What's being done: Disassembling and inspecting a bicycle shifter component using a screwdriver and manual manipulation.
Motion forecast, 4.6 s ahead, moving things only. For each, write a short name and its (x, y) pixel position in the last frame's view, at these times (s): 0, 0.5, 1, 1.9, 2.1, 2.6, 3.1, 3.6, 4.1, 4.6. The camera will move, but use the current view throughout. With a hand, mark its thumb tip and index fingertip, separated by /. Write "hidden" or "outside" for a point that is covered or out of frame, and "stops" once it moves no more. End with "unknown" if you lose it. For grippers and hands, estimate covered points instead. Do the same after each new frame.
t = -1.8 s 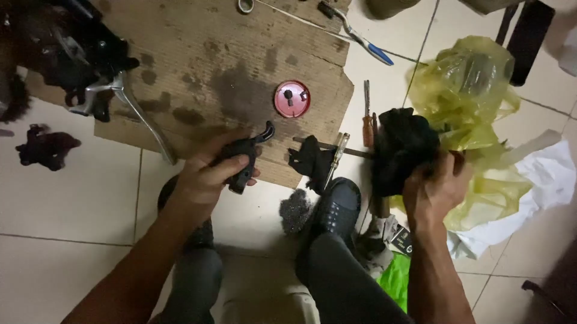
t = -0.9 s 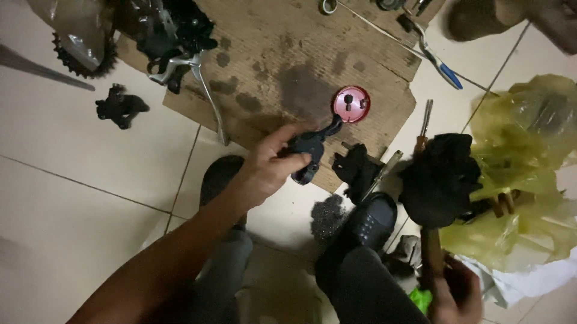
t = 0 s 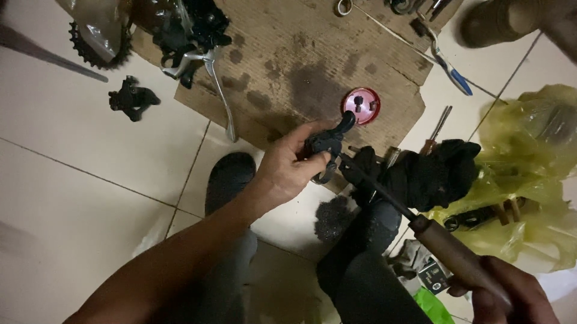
black bicycle shifter: (328, 147) (329, 147) (326, 148) (319, 147) (316, 146) (311, 146) (312, 142) (310, 141) (306, 136) (303, 141)
long wooden-handled screwdriver: (417, 221) (418, 224) (414, 227) (397, 227) (387, 227) (371, 224) (387, 218) (379, 226) (376, 222) (370, 221)
left hand: (325, 156)/(336, 125) (327, 158)/(338, 127) (326, 158)/(336, 127) (324, 153)/(327, 122) (320, 154)/(320, 127) (315, 158)/(312, 132) (310, 154)/(316, 121) (308, 155)/(313, 125) (304, 150)/(310, 119) (298, 155)/(307, 127)
right hand: (485, 280)/(486, 260) (486, 286)/(486, 262) (487, 291)/(451, 268) (512, 294)/(508, 274) (521, 286)/(513, 266) (369, 285)/(354, 261) (456, 273)/(447, 254) (418, 263)/(399, 253) (409, 240)/(401, 235) (386, 247)/(389, 224)

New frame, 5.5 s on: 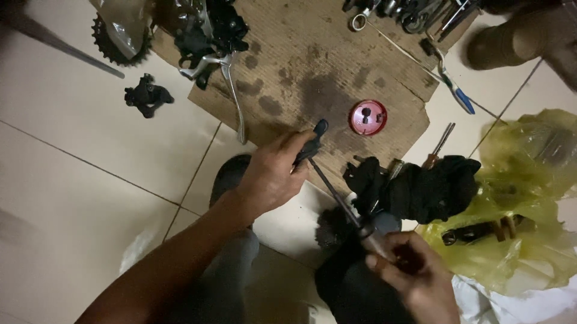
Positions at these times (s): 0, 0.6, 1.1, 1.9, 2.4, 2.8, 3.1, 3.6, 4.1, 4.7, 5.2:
black bicycle shifter: (309, 147) (306, 139) (307, 137) (313, 145) (319, 149) (324, 156) (327, 159) stops
long wooden-handled screwdriver: (363, 231) (365, 222) (361, 226) (356, 233) (354, 236) (354, 237) (359, 236) (360, 236) (361, 237) (356, 243) (360, 239)
left hand: (303, 160)/(314, 133) (299, 154)/(309, 125) (300, 152)/(311, 123) (304, 161)/(316, 133) (307, 167)/(321, 140) (313, 175)/(328, 147) (317, 178)/(331, 151) stops
right hand: (369, 262)/(381, 245) (370, 250)/(375, 232) (366, 250)/(373, 244) (357, 245)/(356, 229) (349, 232)/(345, 229) (346, 223)/(342, 229) (343, 218)/(344, 224) (343, 212)/(339, 221) (345, 209)/(339, 214) (341, 207)/(333, 203) (344, 208)/(337, 207)

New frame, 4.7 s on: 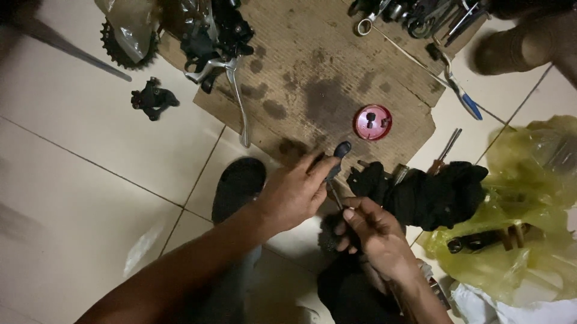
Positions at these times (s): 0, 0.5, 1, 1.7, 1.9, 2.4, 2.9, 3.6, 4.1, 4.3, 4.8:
black bicycle shifter: (334, 166) (333, 166) (334, 168) (335, 169) (335, 172) stops
long wooden-handled screwdriver: (360, 249) (364, 246) (366, 246) (366, 247) (365, 249) (363, 253) (366, 255) (369, 261) stops
left hand: (323, 185)/(337, 158) (324, 185)/(336, 158) (323, 188)/(339, 158) (322, 188)/(338, 162) (326, 191)/(338, 164) (324, 192)/(337, 165) (326, 197)/(345, 162) (329, 197)/(344, 163) (327, 197)/(343, 167) (328, 198)/(338, 173) (327, 199)/(326, 190)
right hand: (345, 212)/(337, 209) (348, 213)/(341, 213) (348, 215)/(343, 215) (346, 213)/(342, 223) (341, 217)/(346, 217) (341, 213)/(338, 224) (338, 217)/(346, 221) (340, 213)/(345, 232) (337, 216)/(340, 224) (338, 211)/(343, 229) (340, 210)/(338, 219)

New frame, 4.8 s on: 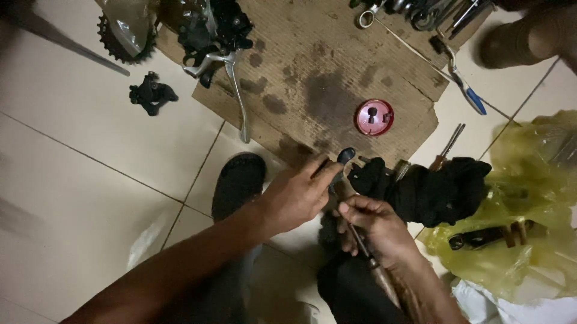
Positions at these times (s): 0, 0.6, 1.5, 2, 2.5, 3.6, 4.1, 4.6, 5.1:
black bicycle shifter: (336, 171) (340, 168) (338, 171) (333, 171) (331, 171) (308, 180) (303, 159) (313, 142) (308, 142)
long wooden-handled screwdriver: (370, 258) (371, 258) (371, 257) (377, 252) (375, 245) (372, 252) (376, 227) (368, 247) (360, 243)
left hand: (326, 195)/(326, 187) (330, 183)/(345, 156) (331, 193)/(337, 178) (325, 187)/(339, 161) (316, 187)/(334, 169) (318, 195)/(322, 180) (324, 169)/(317, 165) (338, 146)/(327, 149) (305, 139)/(320, 139)
right hand: (339, 207)/(337, 216) (341, 203)/(338, 216) (342, 199)/(346, 209) (337, 202)/(335, 201) (335, 200)/(338, 207) (319, 211)/(322, 203) (374, 234)/(384, 209) (371, 281)/(364, 242) (356, 276)/(363, 251)

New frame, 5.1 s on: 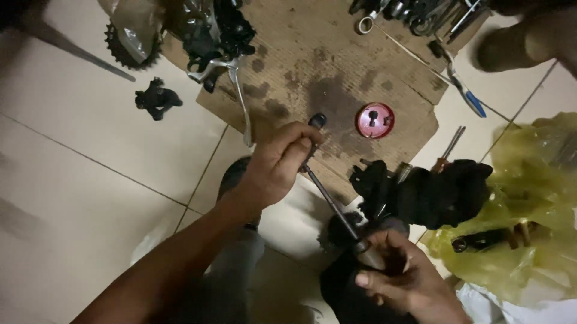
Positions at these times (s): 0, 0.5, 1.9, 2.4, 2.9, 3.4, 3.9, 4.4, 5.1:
black bicycle shifter: (308, 144) (304, 147) (300, 154) (304, 141) (307, 148) (302, 145) (302, 147) (302, 146) (292, 144)
long wooden-handled screwdriver: (361, 245) (365, 243) (370, 243) (367, 249) (372, 253) (367, 243) (366, 248) (369, 246) (356, 240)
left hand: (305, 141)/(320, 142) (304, 140)/(318, 150) (300, 158)/(310, 161) (304, 141)/(312, 151) (309, 146)/(319, 157) (301, 138)/(314, 150) (301, 138)/(315, 148) (302, 138)/(310, 150) (289, 138)/(301, 150)
right hand: (357, 277)/(364, 252) (372, 264)/(362, 250) (373, 259)/(381, 234) (371, 281)/(375, 256) (396, 259)/(376, 252) (384, 263)/(383, 247) (386, 255)/(370, 252) (376, 267)/(377, 243) (363, 264)/(367, 236)

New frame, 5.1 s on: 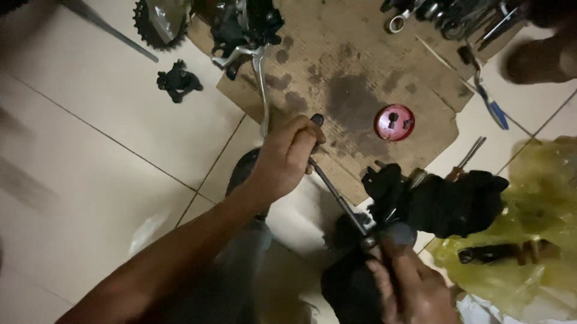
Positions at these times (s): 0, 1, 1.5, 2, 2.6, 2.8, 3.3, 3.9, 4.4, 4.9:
black bicycle shifter: (312, 140) (303, 144) (340, 180) (357, 197) (349, 183) (345, 177) (346, 178) (355, 184) (350, 190) (353, 195)
long wooden-handled screwdriver: (368, 241) (368, 206) hidden hidden (384, 204) stops
left hand: (311, 133)/(321, 146) (304, 98)/(320, 121) (355, 162)/(367, 170) (367, 185)/(353, 193) (360, 164)/(368, 165) (356, 151)/(359, 158) (351, 151)/(361, 159) (364, 156)/(378, 158) (363, 162)/(378, 163) (372, 174)/(381, 180)
right hand: (373, 265)/(379, 237) (366, 220)/(375, 204) (368, 221)/(390, 155) (363, 223)/(357, 167) (352, 196)/(397, 169) (356, 183)/(381, 186) (352, 217)/(387, 151) (340, 235)/(381, 154) (372, 230)/(379, 179) (404, 196)/(401, 171)

